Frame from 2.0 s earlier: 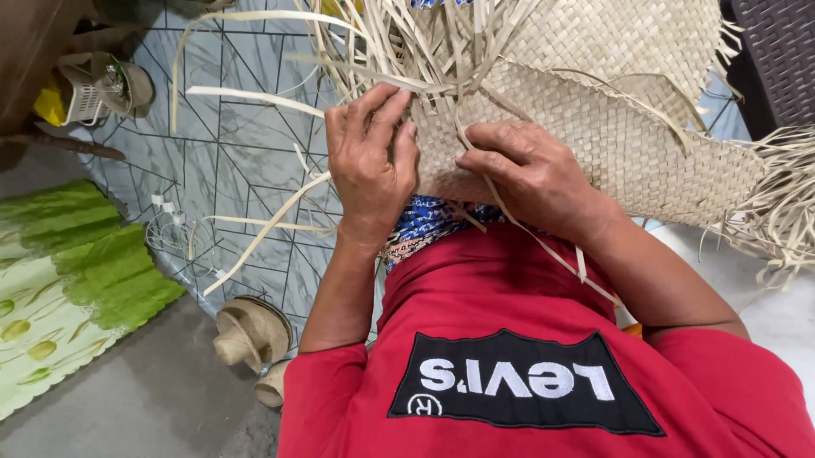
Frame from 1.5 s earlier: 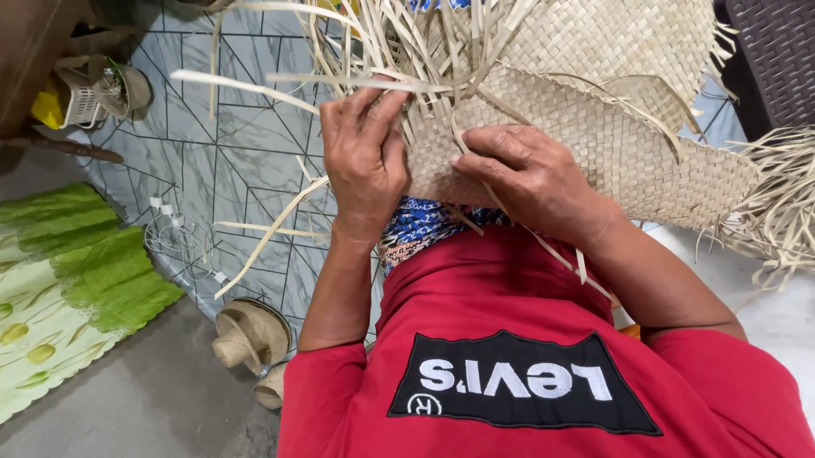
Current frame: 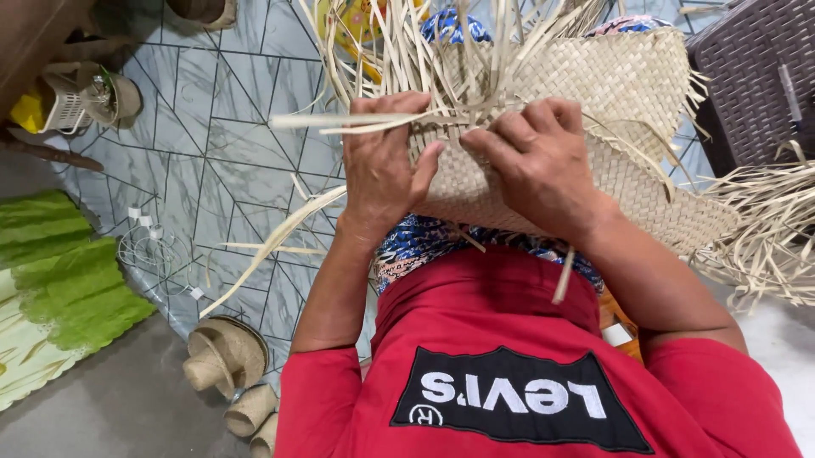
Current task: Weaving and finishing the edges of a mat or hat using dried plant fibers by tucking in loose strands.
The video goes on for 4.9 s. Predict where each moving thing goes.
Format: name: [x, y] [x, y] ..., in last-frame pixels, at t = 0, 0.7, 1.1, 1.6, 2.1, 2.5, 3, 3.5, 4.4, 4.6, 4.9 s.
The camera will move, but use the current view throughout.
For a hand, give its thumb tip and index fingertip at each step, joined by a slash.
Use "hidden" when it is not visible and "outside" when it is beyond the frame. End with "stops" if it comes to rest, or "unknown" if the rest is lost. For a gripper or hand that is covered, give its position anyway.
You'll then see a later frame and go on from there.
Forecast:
woven straw mat with loose strands: [560, 142] [556, 137] [548, 138] [529, 145] [542, 142] [548, 141] [542, 140] [543, 137] [539, 138] stops
left hand: [439, 139]/[427, 94] [444, 133]/[440, 118] [444, 125]/[452, 118] [410, 51]/[407, 27] [451, 144]/[443, 132] [458, 146]/[445, 139] [451, 150]/[442, 138] [459, 158]/[451, 145] [461, 149]/[445, 135] stops
right hand: [475, 138]/[466, 134] [496, 107]/[466, 93] [461, 133]/[467, 107] [474, 120]/[474, 114] [480, 141]/[482, 132] [467, 142]/[477, 142] [517, 108]/[521, 100] [498, 118]/[501, 103] [482, 133]/[480, 123] [478, 126]/[487, 127] [478, 126]/[469, 93]

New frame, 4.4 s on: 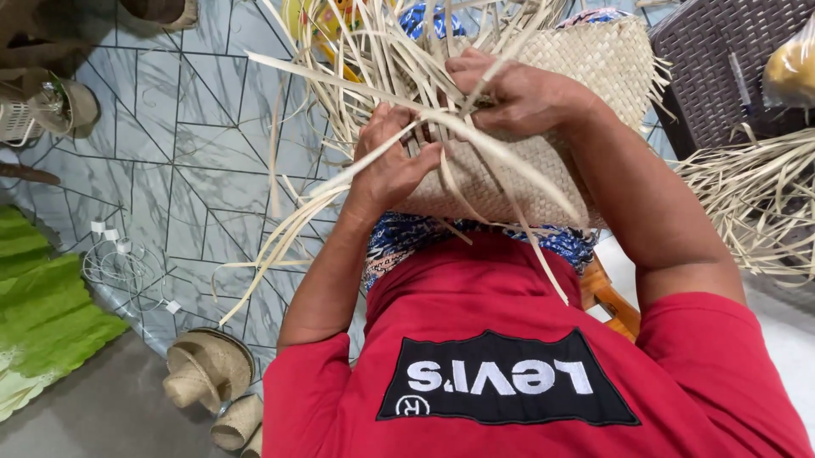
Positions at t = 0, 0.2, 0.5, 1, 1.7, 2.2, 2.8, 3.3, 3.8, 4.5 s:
left hand: [440, 147]/[424, 134] [443, 144]/[426, 135] [442, 148]/[428, 132] [456, 145]/[437, 118] [443, 151]/[439, 132] [436, 152]/[424, 126] [426, 153]/[422, 116] [426, 147]/[415, 106] [431, 141]/[416, 112] [434, 140]/[417, 103]
right hand: [460, 131]/[458, 122] [456, 124]/[465, 125] [456, 124]/[446, 91] [481, 133]/[444, 108] [464, 132]/[448, 123] [448, 127]/[437, 100] [443, 130]/[436, 96] [451, 125]/[439, 85] [456, 139]/[430, 84] [455, 118]/[442, 90]

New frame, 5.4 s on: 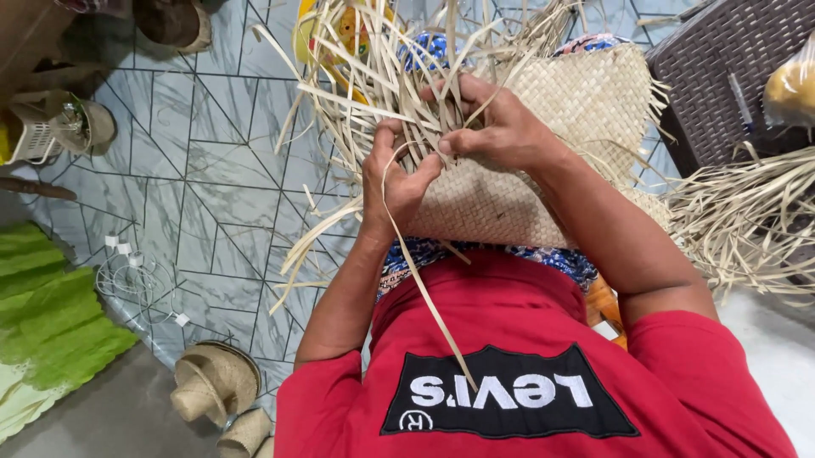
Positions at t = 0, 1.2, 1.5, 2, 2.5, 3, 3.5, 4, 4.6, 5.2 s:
woven straw mat with loose strands: [522, 159] [520, 164] [522, 163] [527, 160] [531, 159] [530, 160] [523, 154] [531, 151] [539, 156] [544, 157]
left hand: [434, 160]/[410, 130] [433, 157]/[406, 119] [449, 150]/[421, 113] [458, 189]/[419, 114] [461, 185]/[419, 145] [445, 182]/[427, 145] [440, 186]/[428, 153] [439, 180]/[430, 161] [429, 176]/[423, 162] [425, 175]/[431, 161]
right hand: [444, 150]/[425, 97] [440, 176]/[419, 114] [427, 164]/[426, 125] [455, 159]/[444, 135] [469, 151]/[460, 136] [463, 138]/[445, 143] [584, 176]/[573, 171] [523, 334]/[493, 328] [452, 158]/[443, 155] [455, 155]/[434, 132]

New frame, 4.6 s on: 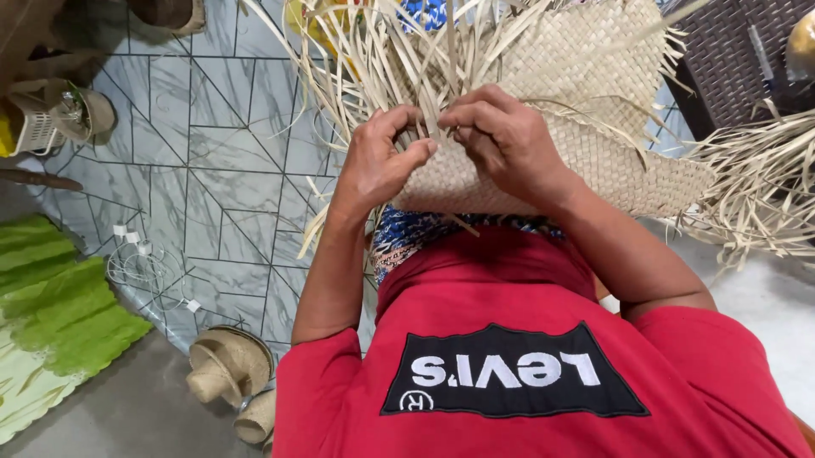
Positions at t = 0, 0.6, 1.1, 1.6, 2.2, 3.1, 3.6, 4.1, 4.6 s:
woven straw mat with loose strands: [548, 121] [553, 122] [558, 125] [553, 130] [558, 131] [567, 128] [556, 124] stops
left hand: [431, 148]/[424, 133] [426, 147]/[432, 132] [406, 147]/[416, 129] [427, 150]/[435, 141] [427, 148]/[432, 146] [463, 148]/[451, 129] [416, 152]/[422, 145] [423, 148]/[430, 121] [417, 144]/[413, 129]
right hand: [455, 128]/[445, 125] [458, 125]/[435, 100] [461, 117]/[445, 105] [465, 137]/[451, 125] [461, 147]/[447, 120] [434, 157]/[450, 137] [451, 135]/[456, 126] [456, 144]/[466, 140] [457, 144]/[465, 139]

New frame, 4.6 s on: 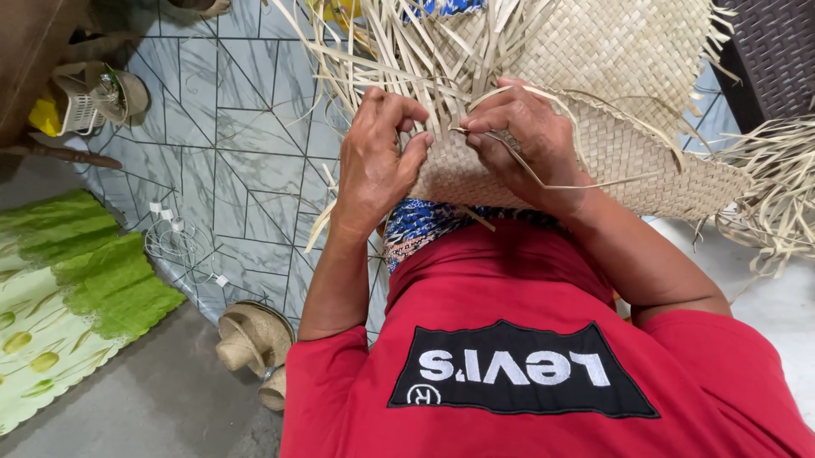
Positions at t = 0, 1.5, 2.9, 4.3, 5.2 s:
left hand: [424, 137]/[419, 123] [463, 143]/[435, 145] [463, 136]/[449, 124] [460, 120]/[429, 151] [460, 131]/[447, 130]
right hand: [466, 137]/[473, 132] [475, 142]/[462, 132] [495, 118]/[478, 115] [443, 166]/[457, 173] [623, 260]/[571, 263]

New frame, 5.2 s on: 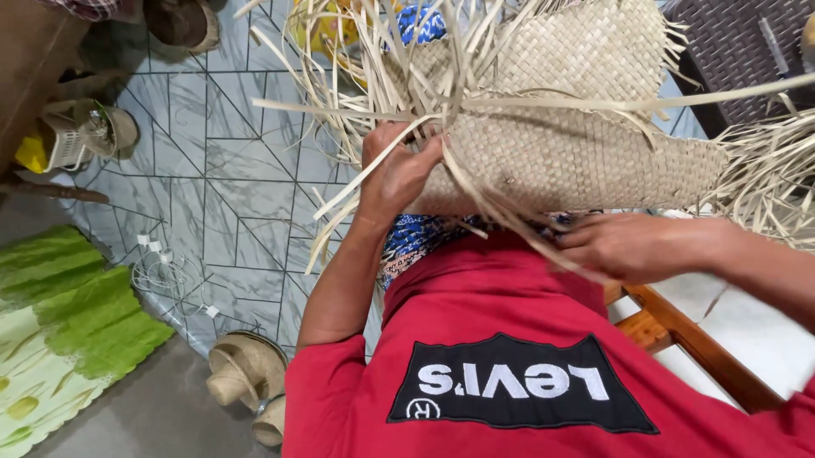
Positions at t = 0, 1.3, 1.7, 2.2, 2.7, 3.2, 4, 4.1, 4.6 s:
left hand: [444, 139]/[432, 139] [417, 142]/[400, 135] [431, 175]/[404, 181] [418, 157]/[410, 148] [411, 161]/[412, 154] [421, 159]/[423, 152] [419, 148]/[412, 150] [418, 148]/[413, 153] [427, 147]/[430, 149]
right hand: [612, 256]/[563, 263] [466, 142]/[444, 124] [467, 137]/[436, 136] [460, 151]/[442, 147] [437, 209]/[446, 193] [427, 139]/[427, 123] [424, 138]/[429, 128] [420, 144]/[434, 137] [433, 184]/[424, 170]

